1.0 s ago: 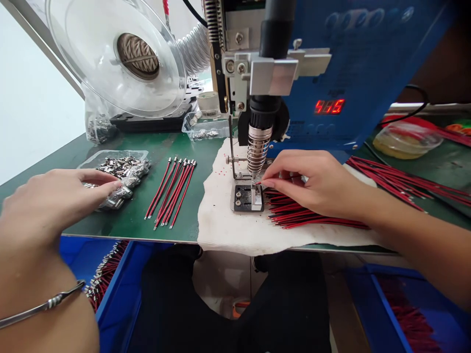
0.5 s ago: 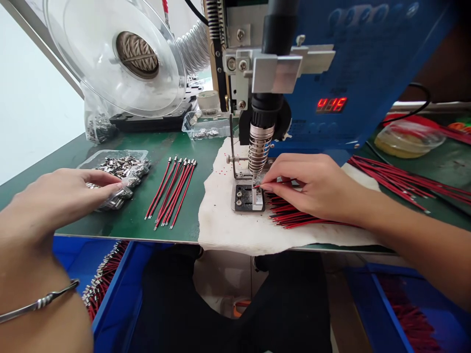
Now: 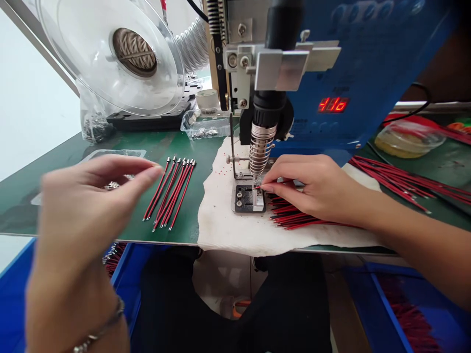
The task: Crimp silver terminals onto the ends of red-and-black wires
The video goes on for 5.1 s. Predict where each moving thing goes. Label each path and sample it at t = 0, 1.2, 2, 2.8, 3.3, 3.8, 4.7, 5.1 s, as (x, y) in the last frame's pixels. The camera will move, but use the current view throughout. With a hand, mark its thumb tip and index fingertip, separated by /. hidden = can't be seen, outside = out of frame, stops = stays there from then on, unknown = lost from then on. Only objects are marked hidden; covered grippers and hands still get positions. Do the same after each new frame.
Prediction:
small silver terminal: (163, 171) (249, 183) stops
left hand: (177, 176)/(167, 170) (248, 182)/(246, 182) (252, 184)/(248, 184) stops

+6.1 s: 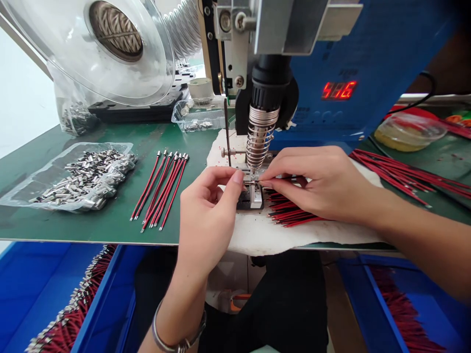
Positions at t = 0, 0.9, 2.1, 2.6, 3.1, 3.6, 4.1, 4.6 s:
red-and-black wire: (286, 177) (286, 178) (288, 176) (288, 218) (183, 216) (181, 199) hidden hidden
small silver terminal: (248, 181) (248, 183) (250, 183) (246, 215) (181, 156) (193, 160) (189, 157) hidden
bunch of red-and-black wires with silver terminals: (161, 189) (161, 189) (161, 189) (161, 189) (161, 189) (161, 189) (165, 179) (164, 179)
left hand: (246, 175)/(243, 182) (242, 172)/(241, 183) (212, 178)/(230, 194) (300, 226)/(300, 259) (196, 200)/(185, 221) (189, 189)/(172, 205) (184, 179)/(170, 198) (181, 177)/(166, 193)
right hand: (269, 181)/(262, 192) (267, 182)/(262, 190) (277, 182)/(272, 188) (277, 223)/(282, 229) (287, 194)/(283, 199) (288, 193)/(285, 203) (286, 193)/(283, 202) (286, 192)/(280, 199)

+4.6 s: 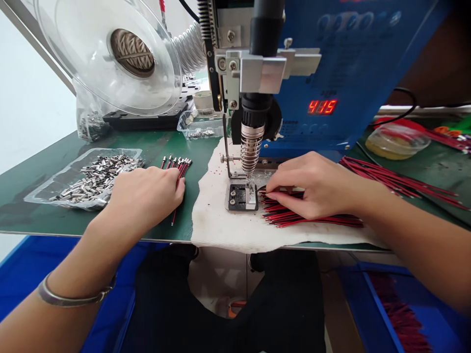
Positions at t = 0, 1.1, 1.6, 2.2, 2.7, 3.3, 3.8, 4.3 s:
bunch of red-and-black wires with silver terminals: (170, 181) hidden hidden (160, 188) stops
right hand: (278, 194)/(272, 201) (274, 196)/(272, 202) (274, 195)/(272, 202) (267, 188)/(263, 190) (267, 189)/(265, 192) stops

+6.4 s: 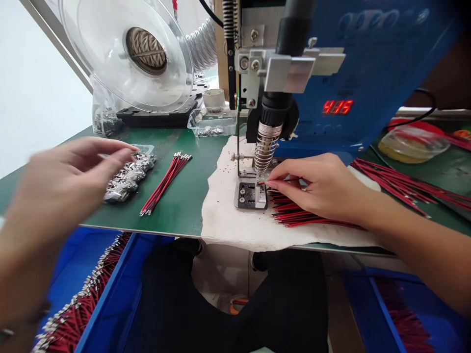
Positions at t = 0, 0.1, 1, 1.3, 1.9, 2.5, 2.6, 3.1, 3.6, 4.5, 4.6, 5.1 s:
small silver terminal: (137, 151) (200, 171) (253, 177) (256, 179) (257, 180) (257, 180) (258, 180) (257, 178) (257, 177) (256, 179) stops
left hand: (133, 153)/(129, 152) (194, 169)/(195, 167) (253, 178)/(249, 177) (255, 180)/(252, 181) (256, 181)/(254, 182) (256, 180)/(251, 182) (254, 179)/(251, 183) (256, 177)/(253, 180) (256, 176)/(253, 180) (255, 180)/(251, 184) stops

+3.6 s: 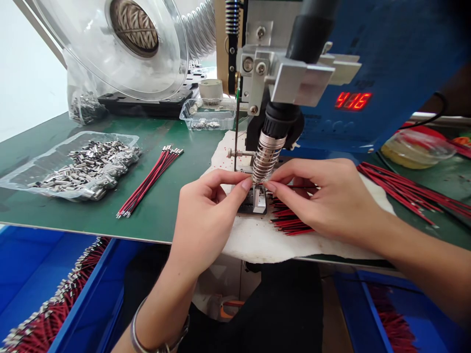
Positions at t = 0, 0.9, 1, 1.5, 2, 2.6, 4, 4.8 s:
red-and-black wire: (291, 183) (291, 189) (290, 188) (290, 187) (290, 189) (290, 189) (291, 189) (299, 238)
small silver terminal: (255, 181) (254, 183) (253, 184) (254, 187) (254, 187) (251, 188) (251, 188) (269, 223)
left hand: (253, 180)/(250, 184) (252, 184)/(248, 188) (251, 184)/(247, 188) (251, 184)/(245, 186) (251, 184)/(246, 189) (242, 176)/(241, 195) (244, 178)/(242, 199) (306, 252)/(314, 270)
right hand: (273, 186)/(271, 192) (270, 190)/(269, 194) (269, 191)/(268, 194) (273, 190)/(270, 196) (274, 192)/(267, 197) (275, 191)/(266, 194) (275, 192)/(266, 198) (292, 243)/(299, 259)

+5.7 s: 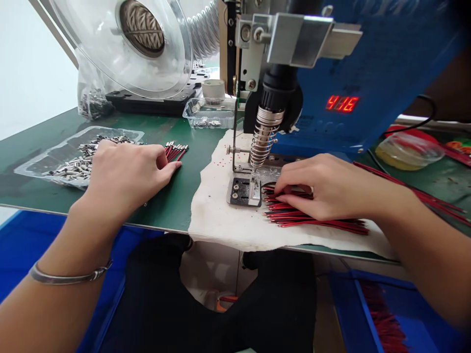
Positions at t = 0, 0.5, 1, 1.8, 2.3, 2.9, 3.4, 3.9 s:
red-and-black wire: hidden (295, 186) (293, 181) (286, 178) stops
small silver terminal: hidden hidden hidden (235, 170) (248, 175) stops
bunch of red-and-black wires with silver terminals: (166, 165) (157, 163) (153, 174) stops
left hand: (174, 165)/(157, 172) (203, 139)/(190, 165) (125, 150)/(105, 157) (228, 171)/(233, 170) (246, 175)/(245, 175) (249, 174)/(249, 175) stops
right hand: (290, 195)/(280, 200) (283, 191)/(280, 197) (275, 184)/(273, 187) (265, 183)/(263, 185) (264, 183)/(266, 189) (264, 181)/(268, 188) stops

